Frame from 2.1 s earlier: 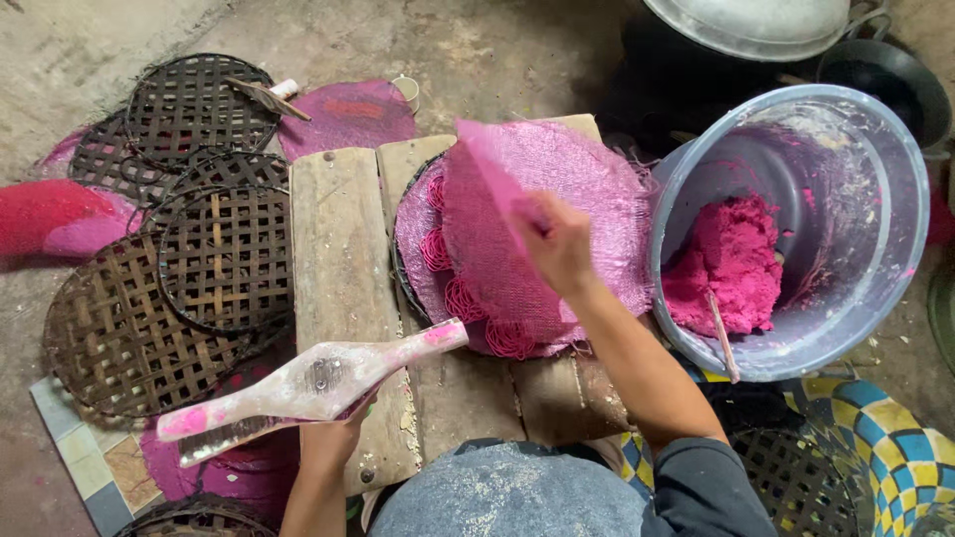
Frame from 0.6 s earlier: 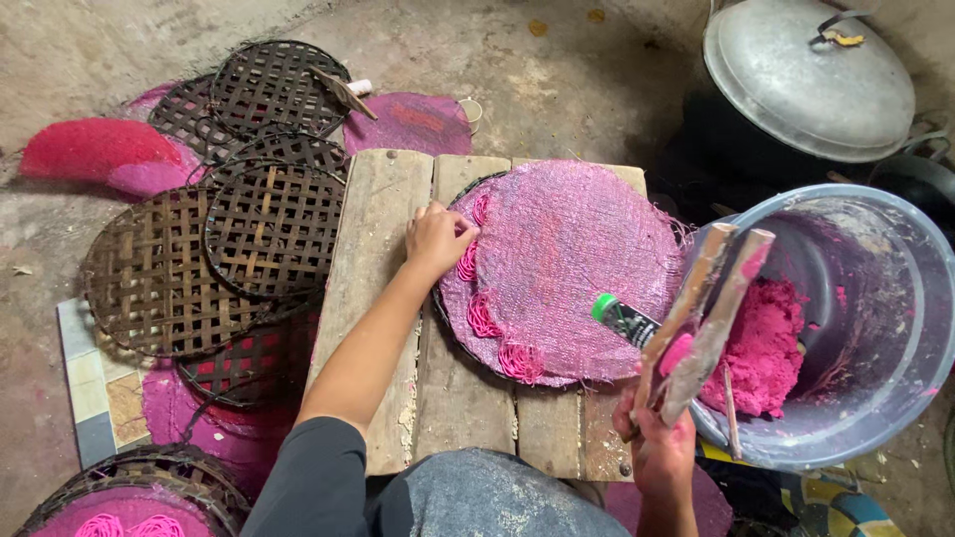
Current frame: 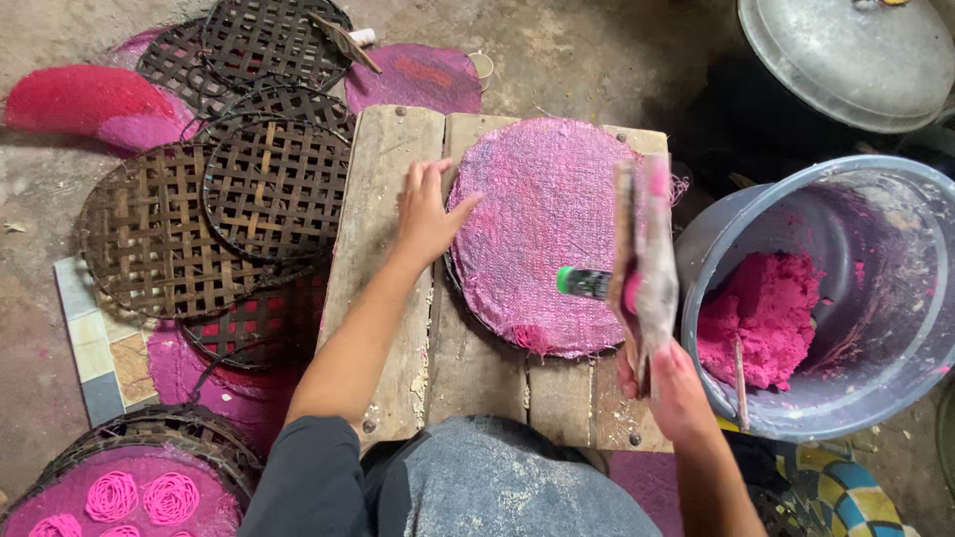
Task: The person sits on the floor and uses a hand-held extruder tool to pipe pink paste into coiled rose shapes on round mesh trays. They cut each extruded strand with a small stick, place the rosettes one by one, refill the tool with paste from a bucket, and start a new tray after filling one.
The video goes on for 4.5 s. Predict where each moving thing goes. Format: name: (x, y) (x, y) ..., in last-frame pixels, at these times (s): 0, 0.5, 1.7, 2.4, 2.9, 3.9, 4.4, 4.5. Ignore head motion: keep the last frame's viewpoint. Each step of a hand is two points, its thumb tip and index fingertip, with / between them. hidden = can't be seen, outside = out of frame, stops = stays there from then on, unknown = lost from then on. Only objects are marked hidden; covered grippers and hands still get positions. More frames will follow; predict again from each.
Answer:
wooden hand extruder press: (639, 280) (533, 225) (556, 220) (509, 411) (521, 381) (500, 290) (492, 261) (483, 242)
small wooden paste stick: (740, 382) (740, 382) (740, 382) (740, 382) (740, 382) (718, 365) (724, 339) (755, 325)
left hand: (483, 190)/(467, 168) (417, 146)/(448, 169) (486, 180)/(521, 212) (519, 432)/(536, 404) (483, 385)/(509, 356) (507, 335)/(513, 327) (497, 300)/(495, 292) (492, 279)/(486, 275)
right hand: (660, 347)/(627, 353) (576, 243)/(585, 273) (602, 234)/(605, 256) (587, 438)/(614, 352) (662, 494)/(668, 463) (709, 378)/(709, 363) (722, 356)/(713, 331) (765, 364)/(752, 337)

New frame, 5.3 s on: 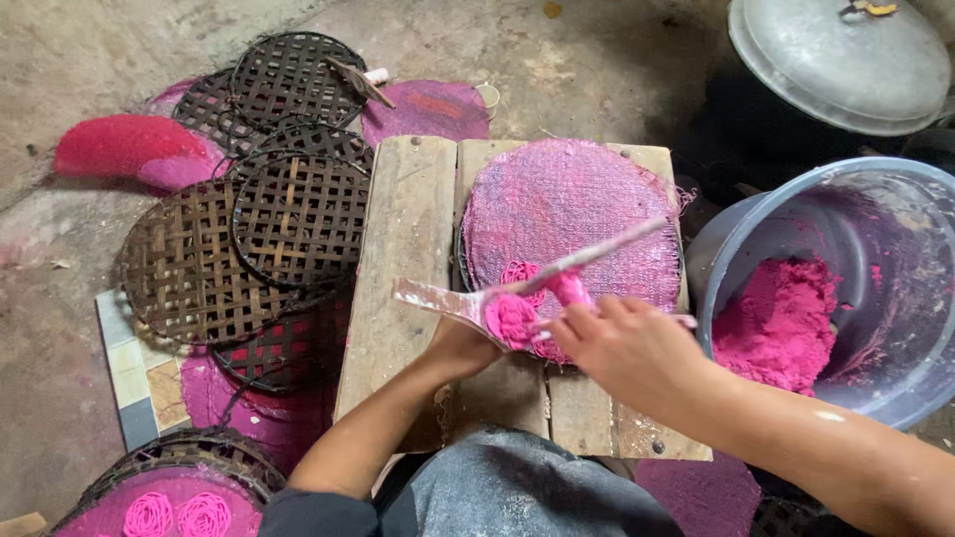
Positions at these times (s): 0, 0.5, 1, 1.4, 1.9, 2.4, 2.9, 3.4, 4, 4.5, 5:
wooden hand extruder press: (522, 306) (453, 232) (473, 257) (493, 302) (481, 299) (460, 274) (480, 258) (509, 282) (497, 256) (527, 277) (535, 283)
small wooden paste stick: (597, 322) (498, 315) (552, 293) (574, 314) (558, 314) (584, 306) (541, 278) (642, 244) (617, 258) (594, 276) (645, 255)
left hand: (527, 325)/(530, 277) (479, 266)/(428, 196) (470, 270)/(454, 217) (503, 327)/(501, 272) (497, 316)/(489, 270) (476, 296)/(449, 239) (491, 275)/(459, 214) (484, 321)/(492, 299) (507, 302)/(508, 285) (545, 313)/(525, 244) (543, 317)/(532, 256)
right hand: (592, 341)/(576, 316) (547, 337)/(527, 297) (575, 313)/(561, 291) (573, 335)/(551, 300) (566, 333)/(548, 304) (586, 325)/(564, 289) (564, 329)/(547, 289) (676, 290)/(664, 250) (623, 304)/(603, 285) (622, 312)/(622, 290) (672, 301)/(673, 277)

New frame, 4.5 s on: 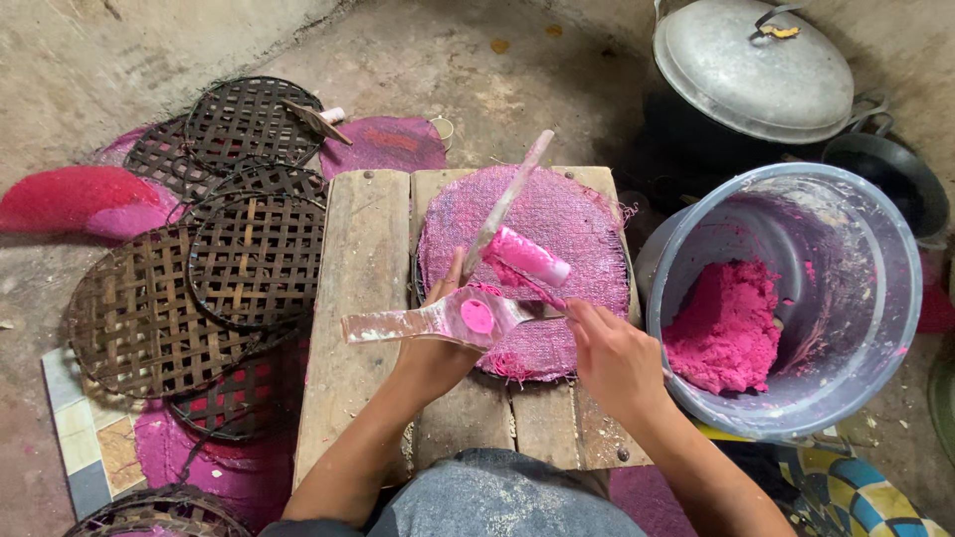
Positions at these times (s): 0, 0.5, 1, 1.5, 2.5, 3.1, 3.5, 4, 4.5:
wooden hand extruder press: (480, 298) (487, 303) (482, 301) (456, 292) (514, 409) (682, 339) (660, 329) (527, 305) (511, 274)
round pink mesh cloth: (524, 272) (524, 272) (524, 272) (524, 272) (524, 272) (530, 270) (514, 268) (505, 259) (505, 259)
small wooden paste stick: (540, 292) (582, 268) (549, 281) (685, 262) (695, 377) stops
left hand: (501, 332)/(476, 266) (499, 336)/(482, 278) (498, 336)/(492, 297) (476, 329)/(449, 274) (519, 433)/(514, 401) (436, 233)/(425, 218) (429, 324)/(405, 291) (408, 224)/(461, 197) (402, 199)/(414, 201)
right hand: (574, 325)/(572, 303) (616, 310)/(615, 287) (586, 320)/(583, 298) (696, 323)/(702, 305) (534, 429)/(558, 360) (636, 424)/(630, 364) (626, 420)/(614, 368) (601, 314)/(561, 368) (564, 282)/(582, 306)

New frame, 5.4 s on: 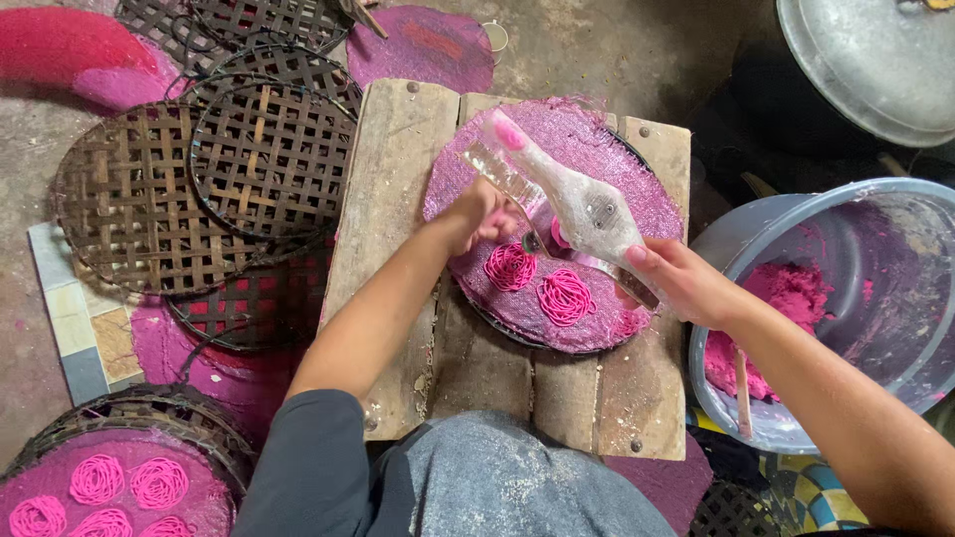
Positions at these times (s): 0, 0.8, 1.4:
wooden hand extruder press: (575, 221) (517, 178) (497, 173)
left hand: (501, 155)/(532, 181) (381, 89)/(420, 96) (373, 83)/(409, 92)
right hand: (628, 248)/(609, 266) (575, 193)/(569, 239) (554, 187)/(559, 234)

